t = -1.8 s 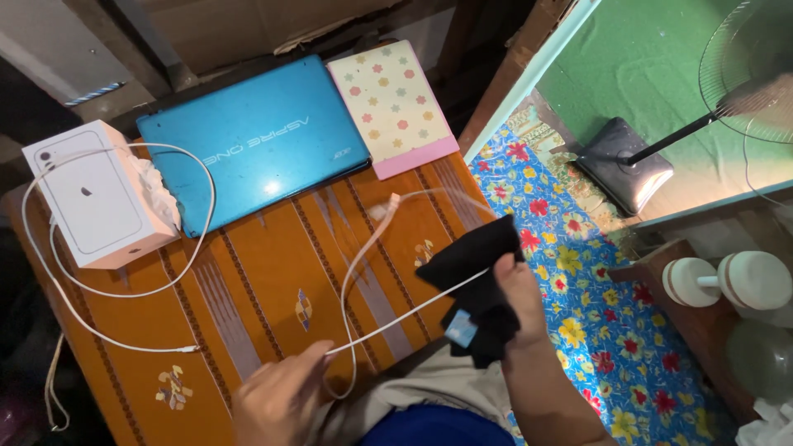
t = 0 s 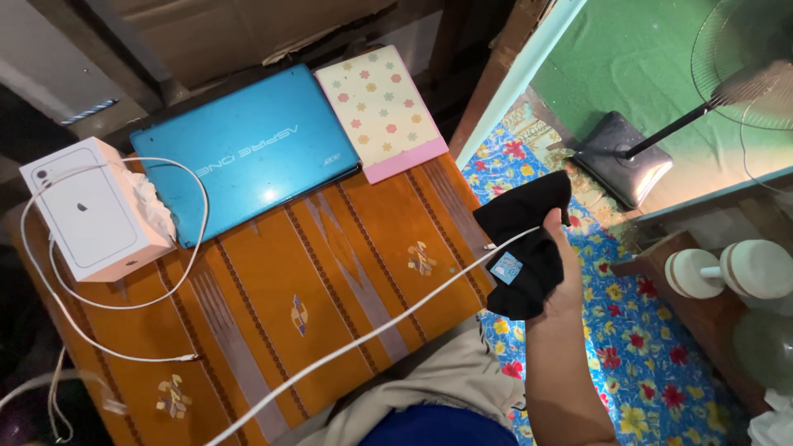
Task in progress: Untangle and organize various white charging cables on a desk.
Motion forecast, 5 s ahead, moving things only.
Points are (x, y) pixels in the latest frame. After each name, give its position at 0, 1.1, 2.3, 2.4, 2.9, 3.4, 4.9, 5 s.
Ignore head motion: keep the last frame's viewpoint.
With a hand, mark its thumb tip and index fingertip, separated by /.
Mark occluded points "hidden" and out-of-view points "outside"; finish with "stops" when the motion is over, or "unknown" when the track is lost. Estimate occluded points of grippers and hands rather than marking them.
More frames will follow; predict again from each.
white charging cable: (242, 421) (284, 291) (284, 293) (308, 327) (263, 340) (283, 289) (286, 263) (289, 262)
black cloth glove: (523, 242) (389, 302) (408, 308) (419, 294) (392, 361) (376, 348) (313, 284) (320, 274)
right hand: (561, 214)/(522, 203) (393, 285)/(382, 264) (399, 311)/(400, 278) (423, 289)/(417, 262) (389, 317)/(353, 325) (361, 342)/(348, 326) (357, 298)/(319, 283) (359, 282)/(325, 261)

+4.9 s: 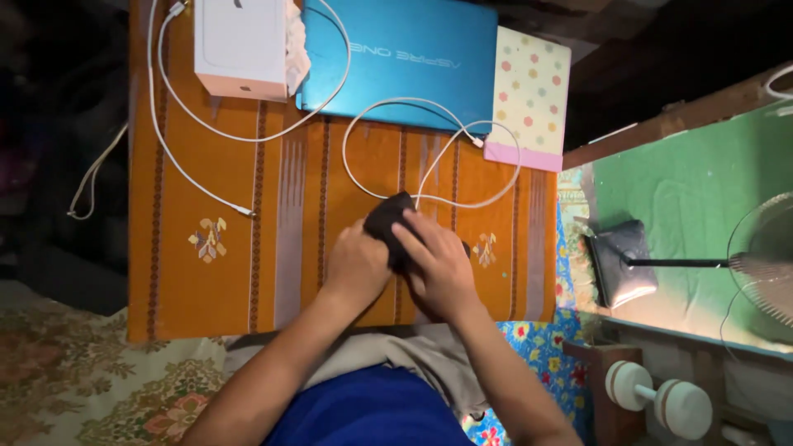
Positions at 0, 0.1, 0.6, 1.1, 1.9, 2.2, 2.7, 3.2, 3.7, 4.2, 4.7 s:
white charging cable: (372, 193) (374, 194) (379, 192) (385, 169) (367, 186) (370, 191) (374, 183) (377, 186) (378, 173) (395, 170) (402, 179)
black cloth glove: (392, 227) (400, 221) (543, 198) (494, 242) (476, 202) (377, 245) (430, 262) (402, 273) (401, 283) (414, 270) (426, 271)
left hand: (388, 247)/(384, 240) (383, 246)/(381, 240) (364, 242)/(368, 230) (402, 222)/(404, 203) (354, 260)/(351, 250) (363, 271)/(358, 259) (356, 256)/(358, 246) (408, 280)/(402, 272) (389, 261)/(382, 260) (409, 266)/(409, 260) (414, 273)/(414, 265)
right hand: (420, 260)/(402, 229) (429, 247)/(414, 212) (515, 215)/(527, 200) (515, 244)/(520, 218) (470, 224)/(478, 197) (409, 272)/(393, 238) (440, 282)/(420, 242) (423, 271)/(400, 258) (411, 276)/(394, 260) (434, 270)/(403, 256) (440, 274)/(412, 271)

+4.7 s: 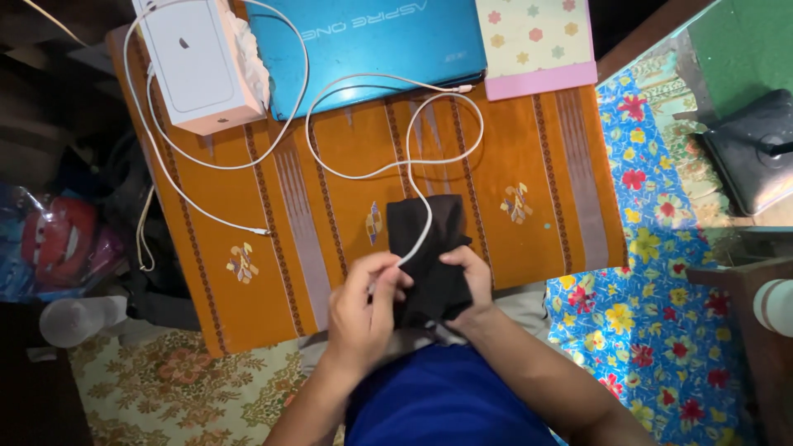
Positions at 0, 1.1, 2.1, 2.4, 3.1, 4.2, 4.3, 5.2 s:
white charging cable: (365, 175) (374, 180) (393, 201) (403, 217) (531, 274) (522, 314) (531, 283) (468, 239)
black cloth glove: (430, 258) (427, 256) (448, 254) (432, 257) (545, 254) (539, 264) (576, 246) (463, 234)
left hand: (399, 271)/(400, 262) (418, 281)/(411, 273) (406, 293)/(403, 285) (408, 303)/(404, 288) (401, 361)/(403, 348) (383, 390)/(357, 373) (385, 381)/(354, 365) (443, 342)/(447, 273)
right hand: (447, 257)/(413, 261) (434, 245)/(425, 240) (449, 249)/(440, 241) (435, 252)/(424, 246) (571, 233)/(549, 200) (587, 242)/(562, 219) (612, 224)/(591, 194) (481, 226)/(472, 219)

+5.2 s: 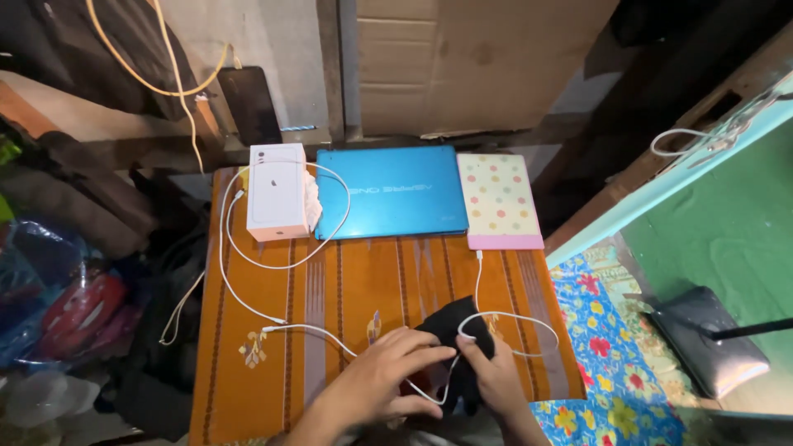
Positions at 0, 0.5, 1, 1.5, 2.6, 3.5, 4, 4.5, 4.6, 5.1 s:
white charging cable: (460, 337) (441, 326) (411, 368) (419, 372) (409, 318) (302, 229) (305, 264) (305, 264) (305, 264) (372, 258)
black cloth glove: (456, 344) (451, 356) (444, 445) (454, 359) (555, 329) (457, 382) (552, 391) (465, 347) (463, 347) (514, 345)
left hand: (437, 409)/(443, 345) (430, 358)/(432, 344) (390, 319)/(389, 311) (420, 367)/(435, 354) (351, 357)/(352, 351) (213, 267)/(239, 265) (246, 295)/(214, 281) (369, 369)/(367, 336) (365, 375)/(362, 347) (383, 334)/(376, 308)
right hand: (470, 337)/(463, 334) (445, 360)/(447, 354) (448, 435)/(452, 429) (481, 336)/(441, 331) (579, 313)/(556, 298) (484, 345)/(444, 345) (560, 391)/(555, 382) (449, 389)/(469, 334) (451, 386)/(467, 337) (511, 345)/(512, 328)

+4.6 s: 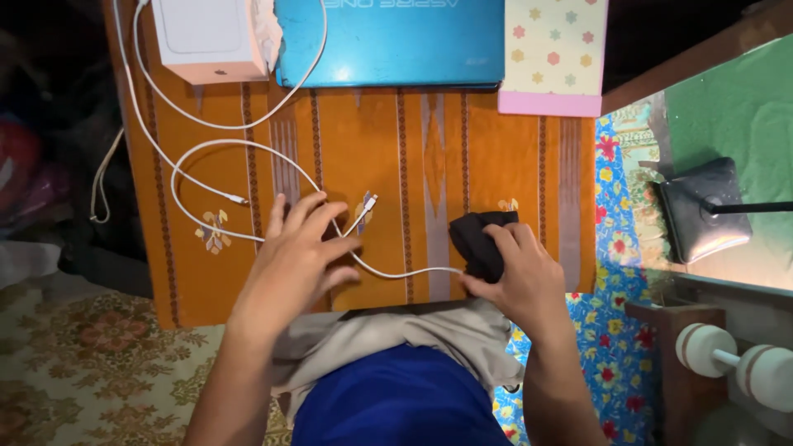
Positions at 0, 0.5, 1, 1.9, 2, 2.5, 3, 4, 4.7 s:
white charging cable: (266, 147) (378, 145) (388, 106) (296, 106) (293, 99) (301, 85) (326, 82) (305, 84) (253, 86)
black cloth glove: (480, 243) (545, 247) (549, 214) (536, 217) (535, 217) (533, 210) (535, 208) (519, 228) (522, 207)
left hand: (359, 278)/(355, 244) (383, 230)/(374, 199) (411, 346)/(411, 342) (348, 263)/(348, 252) (343, 259)/(344, 247) (345, 267)/(347, 254) (382, 264)/(384, 252) (406, 342)/(413, 326) (421, 212)/(430, 214)
right hand: (460, 284)/(487, 231) (543, 248)/(546, 225) (570, 209)/(568, 186) (556, 206)/(549, 184) (555, 205)/(550, 182) (555, 199)/(549, 178) (558, 196)/(554, 174) (541, 213)/(526, 191) (543, 198)/(541, 172)

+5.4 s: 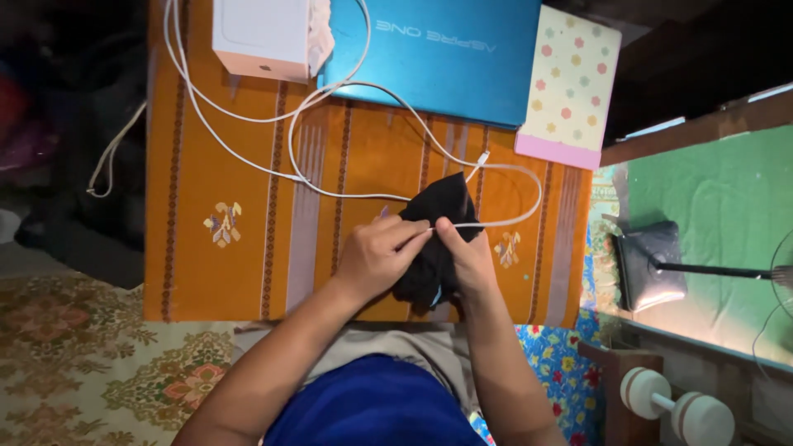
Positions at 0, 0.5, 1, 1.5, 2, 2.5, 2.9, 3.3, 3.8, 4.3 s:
white charging cable: (316, 94) (330, 87) (363, 85) (364, 84) (362, 86) (361, 89) (365, 87) (356, 96) (350, 111) (338, 119)
black cloth glove: (437, 242) (440, 258) (434, 258) (434, 251) (432, 252) (424, 258) (430, 272) (431, 266) (461, 254) (457, 261)
left hand: (425, 232)/(423, 224) (428, 246)/(414, 244) (432, 249)/(417, 249) (420, 245)/(410, 252) (420, 243)/(414, 246) (409, 228)/(404, 230) (416, 249)/(416, 242) (420, 249)/(411, 253) (415, 241)/(407, 245) (430, 251)/(424, 248)
right hand: (447, 224)/(440, 209) (454, 233)/(444, 221) (456, 232)/(434, 225) (449, 233)/(436, 223) (455, 233)/(433, 227) (440, 243)/(423, 210) (424, 258)/(419, 233) (431, 254)/(429, 233) (463, 258)/(459, 220) (470, 242)/(466, 231)

